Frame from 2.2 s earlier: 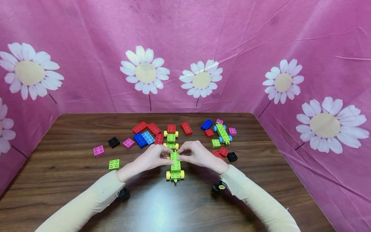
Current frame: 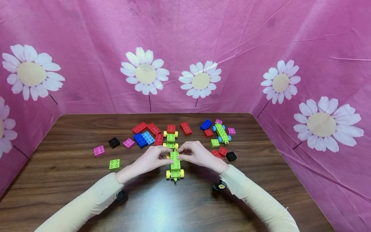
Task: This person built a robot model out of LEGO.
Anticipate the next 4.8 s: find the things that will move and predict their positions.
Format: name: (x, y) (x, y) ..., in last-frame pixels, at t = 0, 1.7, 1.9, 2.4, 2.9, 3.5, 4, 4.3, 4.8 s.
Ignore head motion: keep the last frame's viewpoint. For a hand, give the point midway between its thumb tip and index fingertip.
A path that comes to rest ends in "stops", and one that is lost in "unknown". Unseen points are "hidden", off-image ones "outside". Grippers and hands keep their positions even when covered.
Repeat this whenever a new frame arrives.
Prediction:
red square brick: (209, 133) (209, 133) (208, 134) (208, 135) (208, 134) (200, 136) (189, 145) (184, 149) (179, 154)
right hand: (180, 156) (211, 129) (213, 131) (212, 134) (212, 134) (204, 138) (190, 147) (185, 151) (181, 156)

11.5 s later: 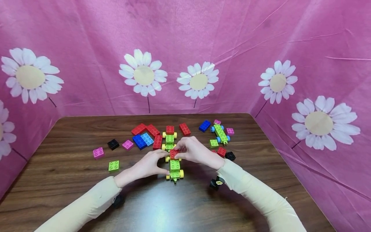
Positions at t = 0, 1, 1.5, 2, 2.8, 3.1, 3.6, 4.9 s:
lime green rectangular brick: (175, 162) (175, 162) (175, 162) (175, 162) (176, 164) (178, 163) (182, 161) (183, 158)
red square brick: (174, 155) (174, 155) (174, 154) (176, 155) (176, 155) (178, 154) (182, 152) (183, 149)
green car base with yellow wheels and pink brick: (175, 172) (175, 172) (175, 172) (175, 172) (176, 173) (177, 172) (181, 170) (182, 167)
left hand: (173, 165) (172, 165) (173, 165) (174, 167) (174, 166) (168, 160) (152, 139) (152, 141)
right hand: (177, 156) (177, 156) (177, 155) (180, 155) (181, 156) (183, 155) (186, 153) (188, 150)

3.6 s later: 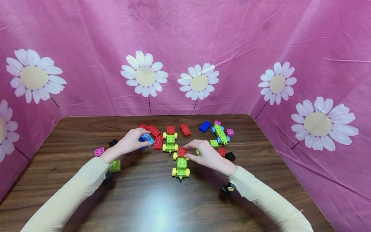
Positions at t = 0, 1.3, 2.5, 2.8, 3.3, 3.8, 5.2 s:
lime green rectangular brick: (182, 161) (183, 158) (191, 153) (191, 151) (191, 147) (190, 144) (190, 137)
red square brick: (182, 152) (183, 149) (190, 144) (190, 143) (191, 138) (191, 135) (190, 130)
green car base with yellow wheels and pink brick: (181, 170) (183, 167) (190, 162) (190, 159) (191, 155) (190, 151) (190, 145)
light blue rectangular brick: (148, 139) (149, 141) (152, 155) (155, 158) (160, 160) (162, 163) (173, 166)
dark blue rectangular brick: (143, 147) (143, 147) (134, 146) (132, 146) (135, 150) stops
left hand: (153, 139) (152, 142) (153, 158) (154, 162) (157, 164) (159, 166) (170, 170)
right hand: (187, 153) (188, 150) (195, 146) (196, 143) (196, 139) (196, 135) (195, 130)

